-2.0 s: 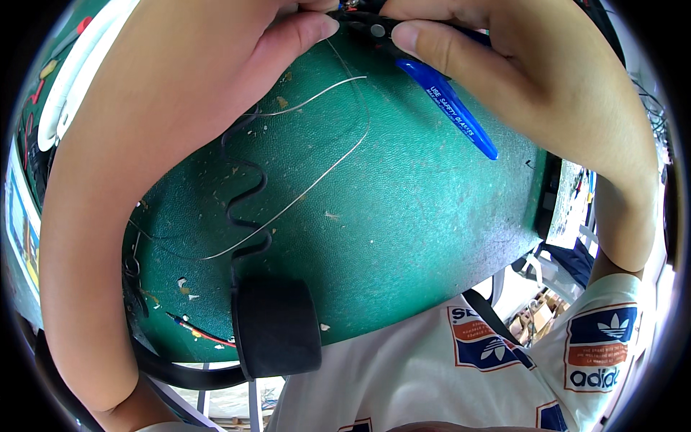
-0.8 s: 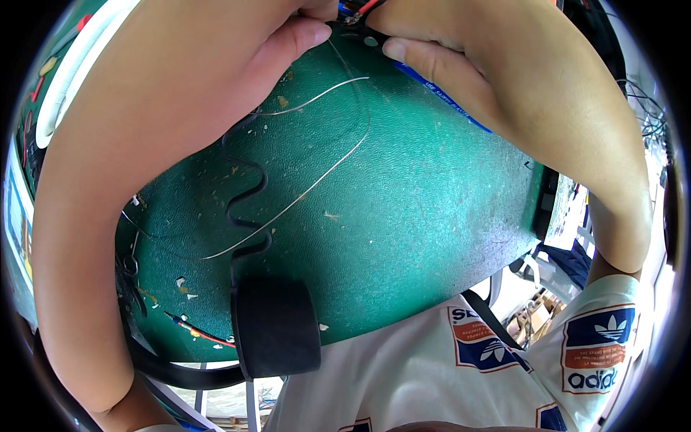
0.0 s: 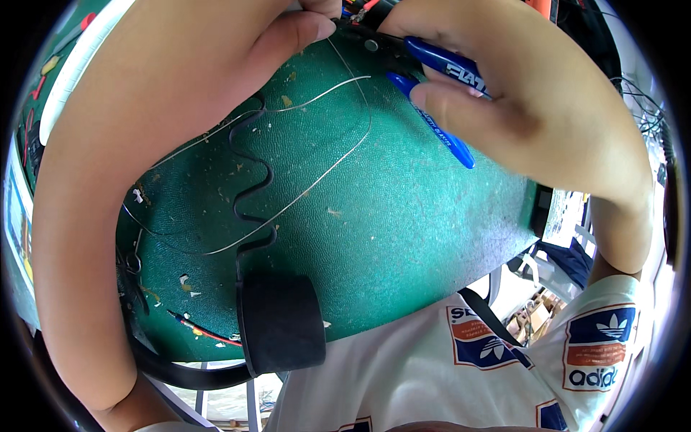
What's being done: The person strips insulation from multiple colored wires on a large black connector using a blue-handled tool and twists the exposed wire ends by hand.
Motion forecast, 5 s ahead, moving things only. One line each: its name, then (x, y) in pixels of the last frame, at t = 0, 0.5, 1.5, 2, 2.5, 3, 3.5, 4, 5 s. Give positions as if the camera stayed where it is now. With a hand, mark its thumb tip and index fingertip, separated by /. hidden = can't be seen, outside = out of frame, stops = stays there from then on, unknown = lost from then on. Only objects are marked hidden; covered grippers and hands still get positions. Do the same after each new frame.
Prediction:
blue-handled wire cutters: (419, 73) (415, 89) (424, 84) (432, 76) (450, 106) (450, 130) stops
black connector with colored wires: (361, 11) (364, 15) (359, 16) (347, 20) (377, 24) (417, 29) (467, 54) (469, 66) (459, 60)
left hand: (315, 33)/(318, 21) (329, 29)/(325, 19) (311, 21)/(310, 18) (337, 31)/(345, 33) (322, 17)/(328, 14) (317, 20)/(333, 2) (318, 16)/(330, 1) (424, 30)/(432, 8) (326, 1)/outside
right hand: (439, 89)/(407, 54) (418, 88)/(376, 87) (401, 62)/(368, 68) (411, 61)/(354, 52) (426, 94)/(377, 78) (402, 120)/(393, 62) (336, 23)/(342, 22) (328, 14)/(339, 20) (318, 19)/(334, 20)

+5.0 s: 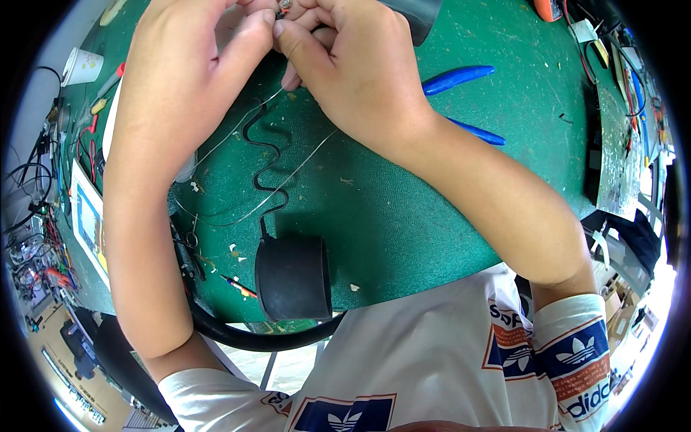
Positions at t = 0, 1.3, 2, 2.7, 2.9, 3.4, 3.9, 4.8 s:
black connector with colored wires: (418, 16) (418, 20) (418, 19) (417, 22) (418, 22) (416, 6) (306, 1) (372, 11)
left hand: (275, 18)/(272, 12) (273, 8)/(270, 2) (278, 19)/(280, 4) (277, 16)/(278, 2) (282, 12)/outside (269, 24)/(277, 4) (288, 32)/(277, 14) (296, 20)/(286, 3)
right hand: (288, 28)/(300, 24) (296, 23)/(303, 20) (293, 22)/(304, 18) (297, 26)/(303, 17) (298, 27)/(306, 15) (298, 25)/(311, 21) (310, 24)/(310, 33) outside

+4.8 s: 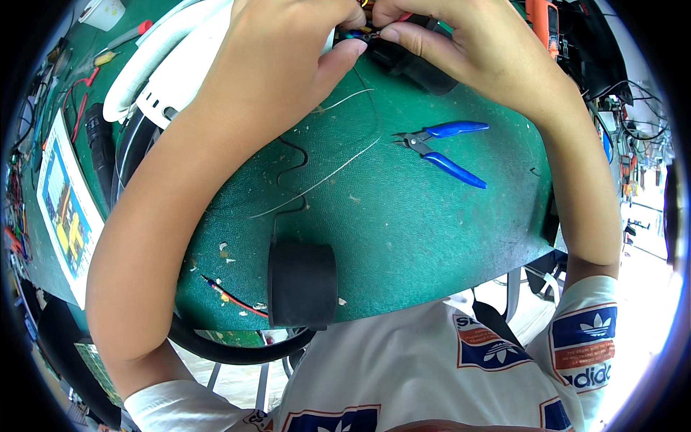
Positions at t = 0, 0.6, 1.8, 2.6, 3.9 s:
black connector with colored wires: (415, 58) (394, 60) (401, 62) (355, 44) hidden
left hand: (349, 44)/(351, 26) (355, 38)/(358, 31) (346, 41)/(348, 21) (347, 27)/(352, 15) (341, 27)/(346, 14)
right hand: (406, 39)/(405, 31) (395, 46)/(393, 32) (386, 34)/(397, 19) (378, 23)/(374, 4) (370, 28)/(388, 41)

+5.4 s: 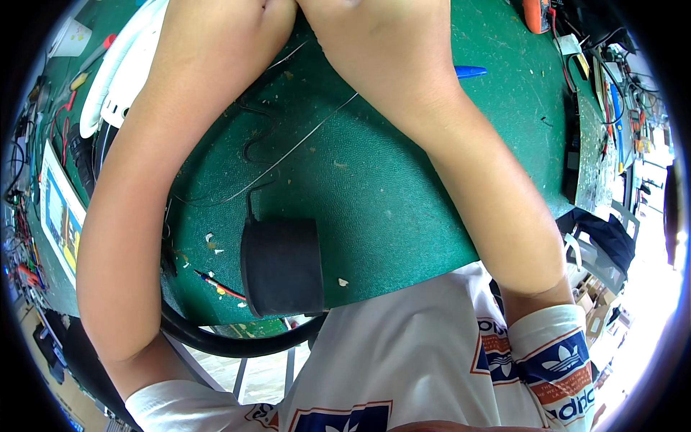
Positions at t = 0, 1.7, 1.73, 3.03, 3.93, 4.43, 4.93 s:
black connector with colored wires: hidden hidden hidden hidden outside (398, 7) outside
left hand: outside outside outside outside outside outside (327, 9)/outside
right hand: outside outside outside outside outside/(362, 1) (450, 74)/(458, 65) (435, 29)/(437, 28)

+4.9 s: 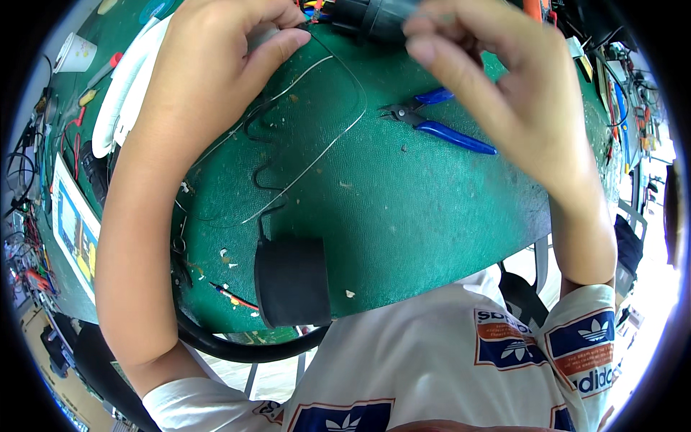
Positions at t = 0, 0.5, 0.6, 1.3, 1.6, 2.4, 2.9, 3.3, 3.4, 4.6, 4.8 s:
black connector with colored wires: (371, 17) (312, 19) (308, 21) (285, 32) (280, 34) hidden hidden hidden hidden (399, 24) (400, 25)
left hand: (309, 33)/(305, 18) (299, 37)/(285, 32) (292, 40)/(273, 39) (266, 49)/(255, 43) (279, 54)/(287, 27) (259, 23)/(261, 12) (256, 23)/(265, 11) (260, 15)/(267, 5) (263, 15)/(270, 5) (266, 16)/(272, 28) (260, 16)/(272, 26)
right hand: (414, 48)/(417, 46) (325, 24)/(340, 49) (305, 21)/(324, 49) (306, 33)/(308, 50) (303, 38)/(299, 47) outside/(280, 39) (283, 10)/(273, 40) (285, 11)/(270, 32) (279, 16)/(260, 37) (278, 24)/(267, 59) (277, 19)/(267, 58)

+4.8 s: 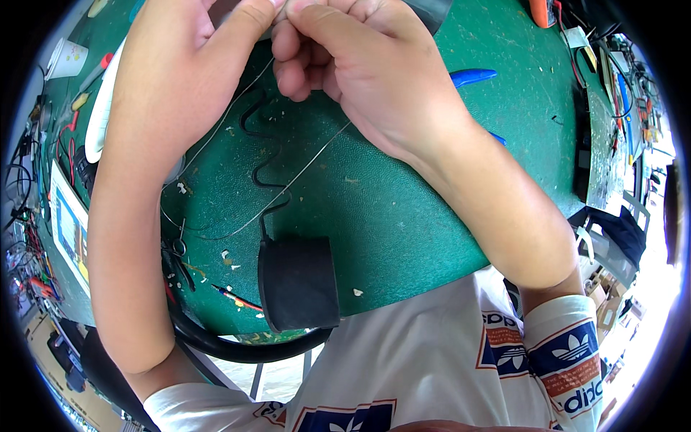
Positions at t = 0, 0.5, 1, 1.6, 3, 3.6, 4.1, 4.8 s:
left hand: outside/(294, 7) (270, 9)/(301, 11) (284, 19)/(316, 8) (274, 11)/outside outside outside/(293, 3) outside/(274, 7) (274, 8)/outside
right hand: (299, 0)/(289, 41) (298, 2)/(292, 38) outside/(292, 34) (299, 10)/(287, 33) (292, 17)/(275, 40) (283, 29)/(278, 56) (303, 21)/(320, 59) (307, 15)/(305, 32)

